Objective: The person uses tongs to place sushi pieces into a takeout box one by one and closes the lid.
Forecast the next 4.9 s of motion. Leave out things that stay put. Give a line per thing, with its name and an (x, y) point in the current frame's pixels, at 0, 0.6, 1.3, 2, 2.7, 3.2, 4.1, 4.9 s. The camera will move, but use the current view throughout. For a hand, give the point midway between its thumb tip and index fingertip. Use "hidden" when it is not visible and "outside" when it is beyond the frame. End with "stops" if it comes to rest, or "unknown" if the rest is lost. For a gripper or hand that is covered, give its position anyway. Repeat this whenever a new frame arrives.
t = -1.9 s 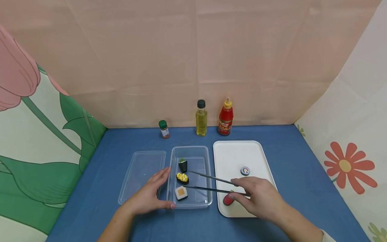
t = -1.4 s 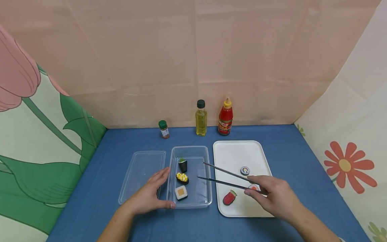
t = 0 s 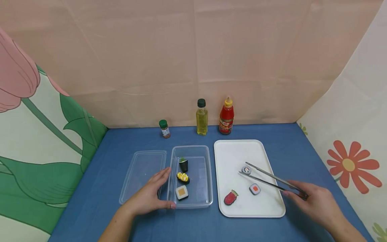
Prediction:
metal tongs: (274, 182) (277, 184) (274, 179) (262, 171) (249, 163) (238, 159) (224, 155) (213, 150)
small round sushi roll: (246, 171) (247, 171) (243, 166) (231, 161) (217, 155) (207, 155) (197, 158) (194, 160)
right hand: (282, 189) (285, 192) (284, 187) (272, 179) (260, 169) (248, 164) (231, 156) (220, 149)

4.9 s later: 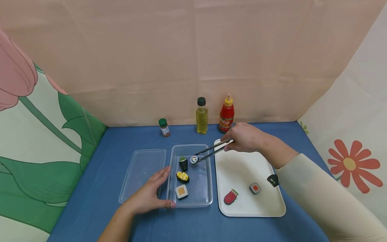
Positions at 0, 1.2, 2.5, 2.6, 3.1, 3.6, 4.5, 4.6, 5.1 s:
metal tongs: (213, 149) (213, 148) (239, 161) (240, 161) (251, 168) (262, 180) (262, 188) stops
right hand: (220, 148) (216, 147) (249, 162) (252, 163) (266, 170) (275, 180) (274, 187) stops

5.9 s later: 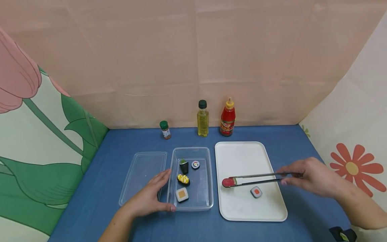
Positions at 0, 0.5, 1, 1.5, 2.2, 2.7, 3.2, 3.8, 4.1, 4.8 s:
metal tongs: (265, 178) (263, 170) (252, 161) (235, 158) (223, 160) (217, 160) (214, 160) (215, 160) (219, 160) (237, 164)
oval red-topped sushi: (229, 182) (226, 174) (216, 166) (203, 166) (197, 173) (195, 175) stops
right hand: (276, 180) (275, 172) (266, 162) (246, 157) (232, 156) (224, 156) (218, 156) (221, 155) (226, 156) (247, 163)

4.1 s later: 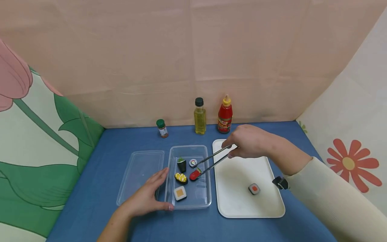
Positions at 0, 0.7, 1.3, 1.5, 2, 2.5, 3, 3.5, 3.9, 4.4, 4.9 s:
metal tongs: (216, 158) (234, 162) (254, 167) (261, 168) (277, 175) (285, 184) (289, 188) (289, 187) (286, 183) (280, 177) (268, 172)
square sushi roll with red center: (254, 189) (254, 189) (254, 189) (254, 189) (254, 189) (254, 189) (254, 189) (254, 188) (250, 184) (242, 179) (232, 176)
right hand: (223, 154) (244, 161) (268, 167) (275, 169) (291, 176) (299, 185) (304, 190) (303, 189) (299, 185) (293, 177) (282, 173)

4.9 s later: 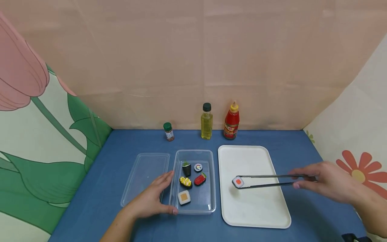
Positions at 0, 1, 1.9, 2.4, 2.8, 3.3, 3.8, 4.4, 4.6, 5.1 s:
metal tongs: (275, 180) (254, 173) (235, 174) (226, 177) (217, 179) (213, 179) (214, 179) (225, 175) (232, 175) (249, 175)
square sushi roll with red center: (238, 182) (219, 179) (203, 185) (198, 192) (196, 195) stops
right hand: (289, 182) (267, 173) (245, 171) (234, 172) (226, 172) (218, 173) (220, 173) (234, 171) (241, 172) (261, 175)

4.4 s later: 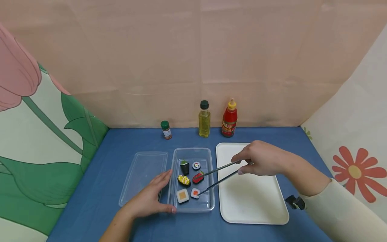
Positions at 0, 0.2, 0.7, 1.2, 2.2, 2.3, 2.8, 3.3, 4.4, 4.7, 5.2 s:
metal tongs: (223, 173) (231, 174) (249, 174) (271, 172) (310, 173) (311, 172) (312, 174) (306, 178) (302, 181) (297, 176) (297, 176)
right hand: (233, 170) (240, 171) (259, 173) (282, 176) (318, 180) (320, 180) (322, 182) (315, 192) (310, 196) (309, 189) (298, 183)

